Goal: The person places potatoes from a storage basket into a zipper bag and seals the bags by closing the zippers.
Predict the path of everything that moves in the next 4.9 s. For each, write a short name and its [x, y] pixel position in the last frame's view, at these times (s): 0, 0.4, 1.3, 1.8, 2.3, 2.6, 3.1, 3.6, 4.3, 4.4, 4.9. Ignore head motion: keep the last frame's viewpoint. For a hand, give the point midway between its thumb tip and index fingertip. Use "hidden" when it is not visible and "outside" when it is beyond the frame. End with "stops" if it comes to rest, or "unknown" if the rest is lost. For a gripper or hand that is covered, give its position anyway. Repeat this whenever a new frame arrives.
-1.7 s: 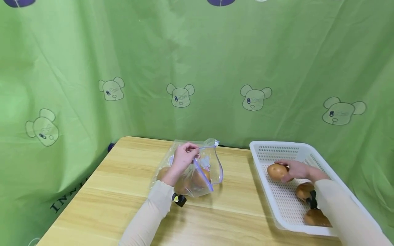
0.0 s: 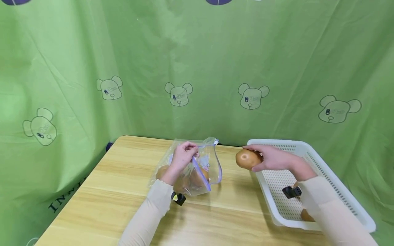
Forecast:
brown potato: [249, 159] [239, 160] [219, 164] [213, 166] [211, 166] [211, 166] [211, 165] [210, 164] [209, 162] stops
right hand: [255, 159] [246, 159] [228, 162] [222, 163] stops

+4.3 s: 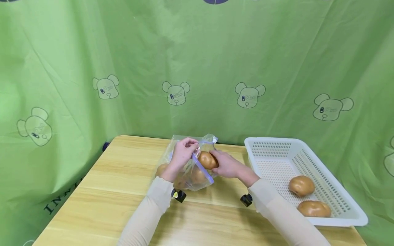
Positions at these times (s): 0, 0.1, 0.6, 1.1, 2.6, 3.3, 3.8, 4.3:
right hand: [219, 160] [220, 159] [219, 160] [215, 159] [259, 152] [291, 163] [300, 173] [299, 177]

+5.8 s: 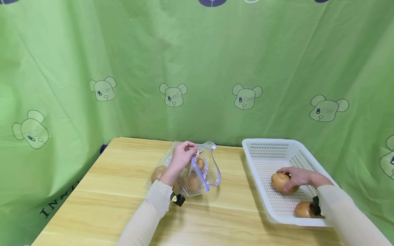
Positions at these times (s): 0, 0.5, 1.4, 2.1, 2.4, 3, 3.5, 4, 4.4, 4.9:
plump brown potato: [284, 183] [273, 166] [253, 156] [232, 157] [225, 162] [213, 166] [209, 166] [205, 169] [201, 173] [198, 175]
right hand: [289, 180] [278, 165] [257, 154] [238, 157] [231, 161] [222, 163] [216, 165] [214, 166] [214, 168] [212, 169]

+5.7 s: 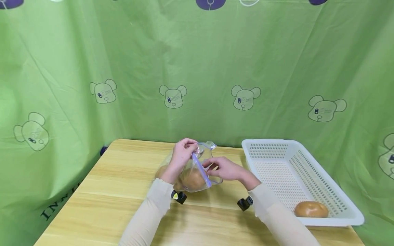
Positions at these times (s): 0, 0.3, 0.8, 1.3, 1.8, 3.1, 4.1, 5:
oblong brown potato: [311, 210] [311, 210] [311, 210] [311, 210] [311, 210] [309, 211] [304, 202] [287, 178]
right hand: [214, 169] [228, 163] [267, 165] [291, 174] [302, 182] [308, 201] [307, 197] [292, 176]

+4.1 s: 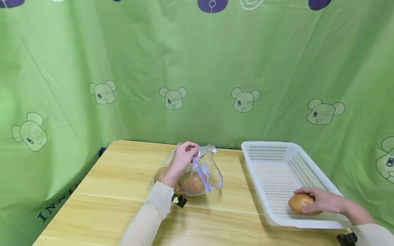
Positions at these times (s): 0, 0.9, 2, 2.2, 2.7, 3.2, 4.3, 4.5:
oblong brown potato: [305, 204] [289, 180] [252, 168] [247, 168] [231, 167] [222, 169] [213, 171] [211, 170]
right hand: [306, 199] [292, 178] [255, 169] [250, 169] [236, 166] [230, 166] [220, 166] [219, 165]

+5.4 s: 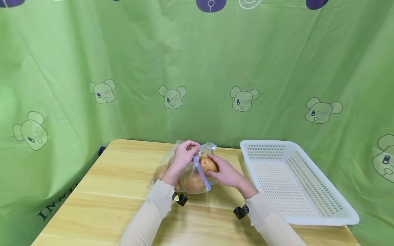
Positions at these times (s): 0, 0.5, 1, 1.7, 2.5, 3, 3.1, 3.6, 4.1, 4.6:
clear zipper bag with purple seal: [188, 169] [187, 169] [188, 169] [187, 168] [187, 167] [186, 166] [186, 166] [189, 166] [195, 170] [201, 165]
plump brown potato: [195, 182] [195, 182] [195, 182] [195, 182] [192, 179] [192, 177] [193, 176] [198, 166] [203, 159] [207, 155]
oblong brown potato: [208, 166] [205, 165] [204, 164] [200, 161] hidden hidden hidden hidden hidden hidden
left hand: [209, 146] [209, 146] [209, 146] [207, 145] [204, 142] [203, 140] [201, 139] [190, 136] [192, 134] [190, 139]
right hand: [216, 162] [213, 164] [215, 163] [215, 163] [213, 178] [213, 177] [214, 176] [222, 157] [227, 144] [233, 137]

